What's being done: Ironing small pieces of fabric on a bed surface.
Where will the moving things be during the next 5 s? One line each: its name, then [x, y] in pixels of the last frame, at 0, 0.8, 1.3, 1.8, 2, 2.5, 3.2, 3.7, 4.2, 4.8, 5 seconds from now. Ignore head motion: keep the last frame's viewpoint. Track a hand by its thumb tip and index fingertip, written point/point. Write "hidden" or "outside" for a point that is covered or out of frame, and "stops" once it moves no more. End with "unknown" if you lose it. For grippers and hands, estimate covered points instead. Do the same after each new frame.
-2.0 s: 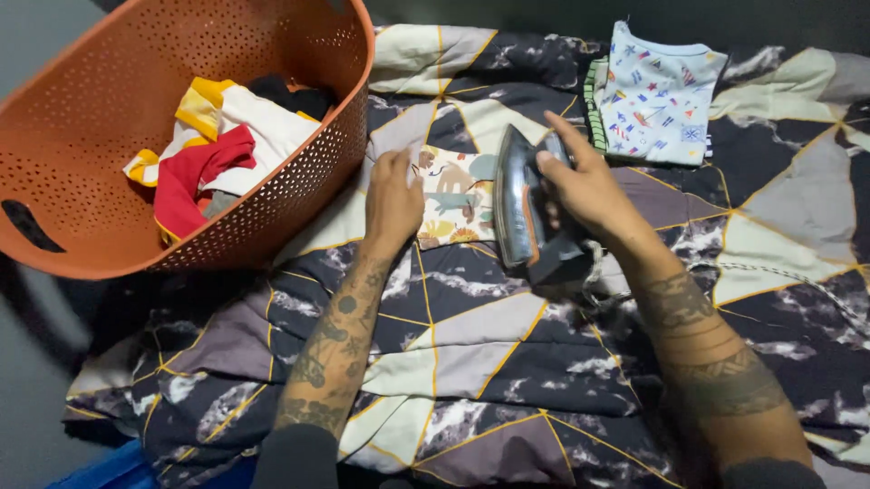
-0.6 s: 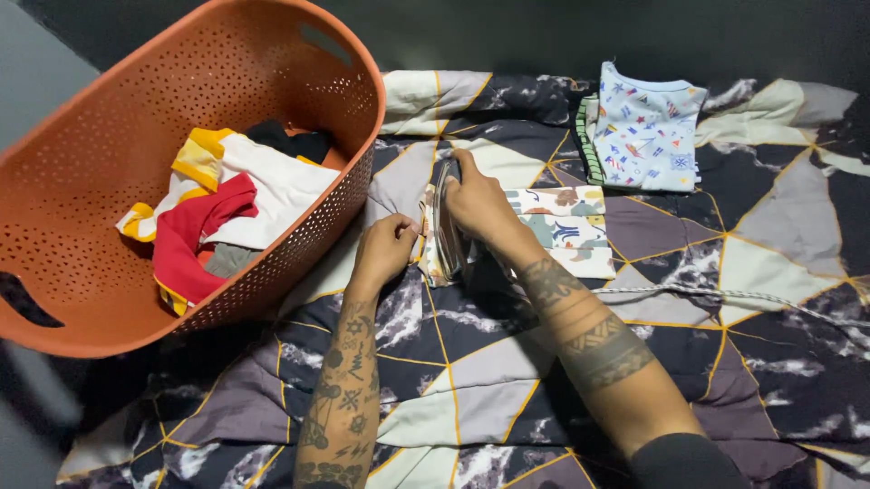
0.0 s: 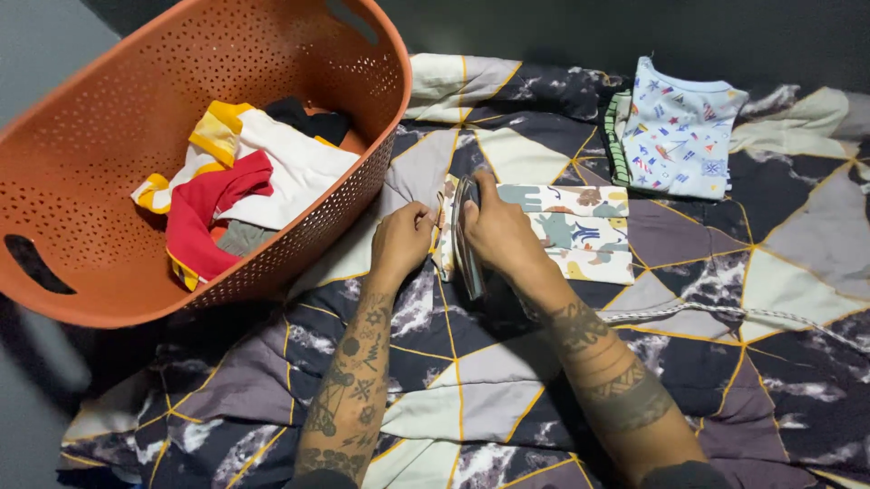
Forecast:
dark clothes iron with braided cord: [480, 239] [527, 230] [584, 240] [526, 247] [538, 244] [592, 252] [594, 248] [580, 217] [604, 255] [584, 206] [591, 233]
white animal-print garment: [541, 232] [494, 227] [512, 232] [484, 235] [488, 231] [504, 232] [507, 230] [497, 235] [521, 228] [498, 230] [496, 231]
left hand: [432, 213]/[428, 216] [460, 225]/[460, 196] [456, 232]/[451, 200] [450, 239]/[428, 194] [448, 252]/[441, 197] [437, 255]/[437, 196] [431, 255]/[428, 196] [430, 266]/[428, 206] [472, 204]/[460, 172] [535, 226]/[524, 188] [533, 225]/[523, 189]
right hand: [468, 202]/[479, 173] [524, 186]/[531, 156] [588, 199]/[598, 166] [521, 210]/[528, 174] [547, 212]/[546, 180] [595, 211]/[596, 181] [590, 215]/[599, 180] [587, 179]/[596, 150] [610, 220]/[615, 184] [589, 164]/[599, 135] [593, 196]/[603, 166]

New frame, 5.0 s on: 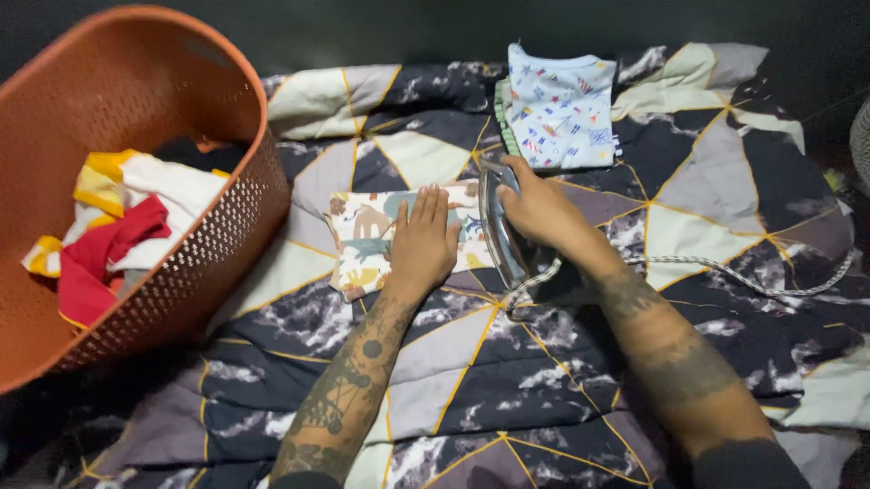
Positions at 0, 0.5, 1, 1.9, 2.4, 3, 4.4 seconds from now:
dark clothes iron with braided cord: [508, 224] [501, 209] [515, 225] [502, 220] [495, 225] [507, 243] [490, 240]
left hand: [457, 225]/[441, 192] [449, 226]/[438, 195] [448, 227]/[442, 195] [446, 228]/[437, 195] [439, 230]/[432, 198] [447, 230]/[440, 199] [407, 220]/[397, 195]
right hand: [502, 189]/[508, 159] [494, 172]/[500, 141] [510, 197]/[511, 168] [494, 186]/[498, 154] [491, 193]/[500, 164] [500, 213]/[504, 179] [486, 209]/[490, 175]

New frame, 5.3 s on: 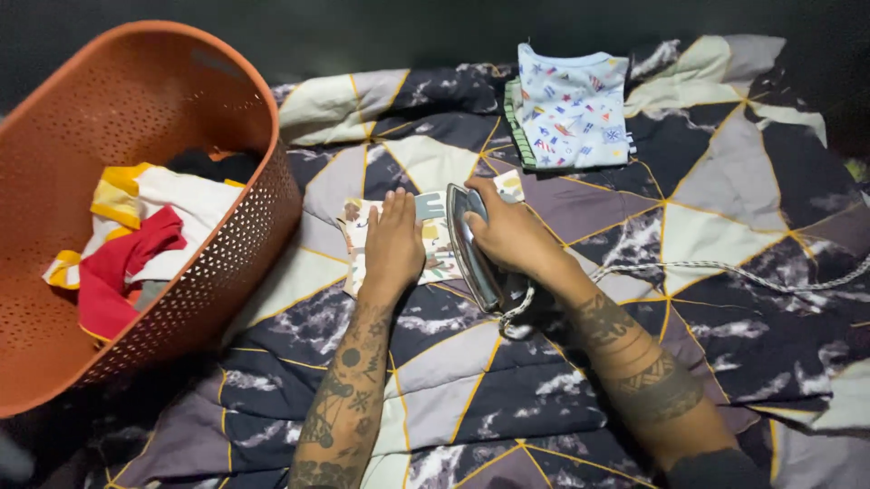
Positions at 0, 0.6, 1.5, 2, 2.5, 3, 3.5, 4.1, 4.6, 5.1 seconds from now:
dark clothes iron with braided cord: [481, 249] [460, 227] [458, 219] [465, 244] [464, 232] [462, 241] [456, 236] [455, 228] [463, 253] [452, 215]
right hand: [468, 218]/[471, 183] [447, 189]/[453, 158] [444, 181]/[451, 152] [451, 209]/[457, 179] [451, 191]/[456, 161] [448, 206]/[451, 175] [438, 197]/[445, 165] [436, 190]/[441, 161] [446, 222]/[449, 187] [431, 170]/[438, 141]

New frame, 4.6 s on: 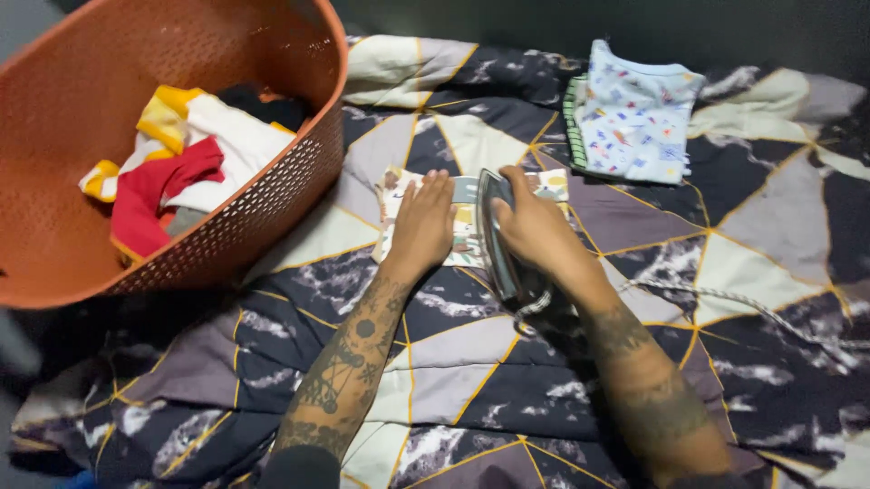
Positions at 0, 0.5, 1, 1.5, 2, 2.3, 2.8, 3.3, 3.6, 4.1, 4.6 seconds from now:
dark clothes iron with braided cord: [508, 238] [501, 198] [509, 237] [501, 203] [508, 238] [502, 215] [515, 232] [614, 184] [618, 191] [660, 190] [662, 188]
white animal-print garment: [466, 220] [467, 217] [469, 221] [470, 219] [467, 223] [469, 219] [476, 219] [474, 218] [478, 217] [473, 222] [489, 224]
left hand: [450, 209]/[447, 178] [452, 209]/[450, 178] [454, 210]/[451, 180] [455, 207]/[452, 178] [452, 211]/[448, 181] [454, 209]/[451, 179] [458, 206]/[456, 176] [449, 209]/[445, 179] [441, 196]/[433, 165] [391, 209]/[367, 208] [427, 213]/[397, 182]
right hand: [496, 204]/[505, 168] [488, 149]/[499, 121] [499, 202]/[506, 171] [490, 159]/[501, 131] [497, 202]/[507, 170] [492, 172]/[503, 143] [508, 195]/[518, 164] [636, 194]/[667, 184] [636, 206]/[658, 202] [675, 205]/[712, 188] [681, 207]/[705, 191]

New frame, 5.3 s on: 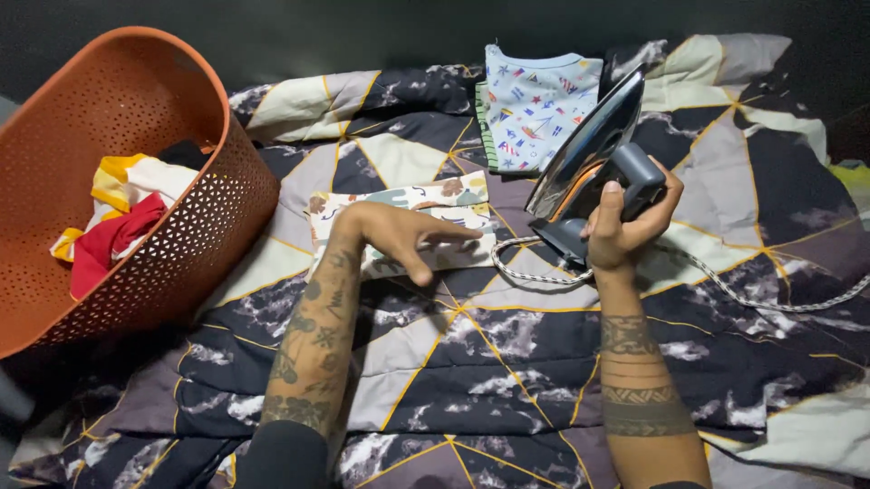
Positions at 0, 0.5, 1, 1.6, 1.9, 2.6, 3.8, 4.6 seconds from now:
dark clothes iron with braided cord: [598, 170] [575, 169] [578, 168] [578, 166] [567, 159] [570, 164] [570, 177] [628, 188]
white animal-print garment: [402, 227] [399, 234] [402, 233] [384, 232] [360, 209] [365, 232] [439, 199] [420, 220]
left hand: [425, 287]/[471, 232] [483, 287]/[496, 205] [495, 250]/[491, 197] [452, 200]/[466, 178] [341, 195]/[338, 169] [337, 258]/[313, 232] [426, 198]/[410, 191] [403, 255]/[394, 200]
right hand: [615, 181]/[646, 163] [587, 193]/[621, 166] [595, 191]/[628, 167] [592, 188]/[623, 166] [582, 179]/[613, 160] [586, 189]/[614, 165] [583, 198]/[617, 168] [643, 218]/[692, 184]

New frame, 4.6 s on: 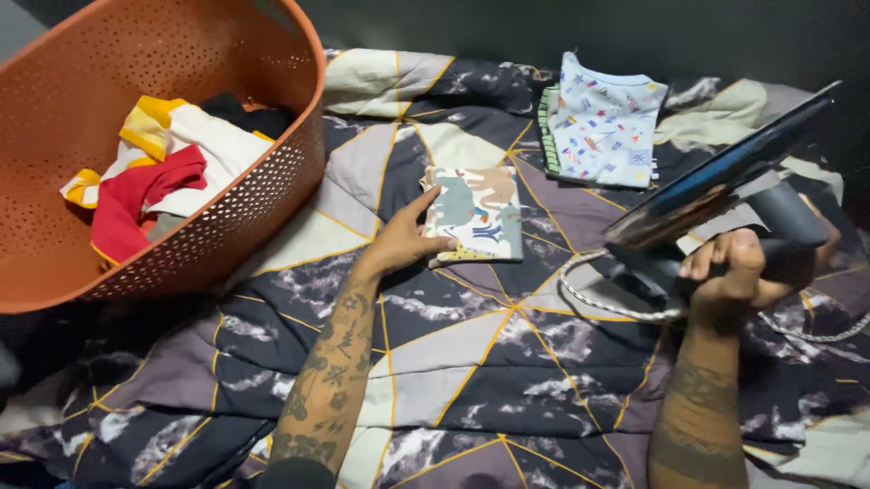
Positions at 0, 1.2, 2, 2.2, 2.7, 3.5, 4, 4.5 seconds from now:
dark clothes iron with braided cord: [727, 211] [488, 237] [499, 220] [503, 234] [495, 199] [492, 199] [492, 228] [488, 202]
white animal-print garment: [474, 213] [455, 213] stops
left hand: [453, 248]/[443, 189] [431, 194]/[427, 168] [441, 203]/[431, 172] [444, 205]/[442, 171] [451, 206]/[441, 164] [443, 212]/[440, 168] stops
right hand: [745, 239]/[791, 214] [486, 202]/[491, 166] [502, 173]/[506, 147] [504, 197]/[509, 167] [494, 152]/[503, 124] [493, 154]/[501, 125] [493, 189]/[500, 156] [489, 156]/[498, 130]

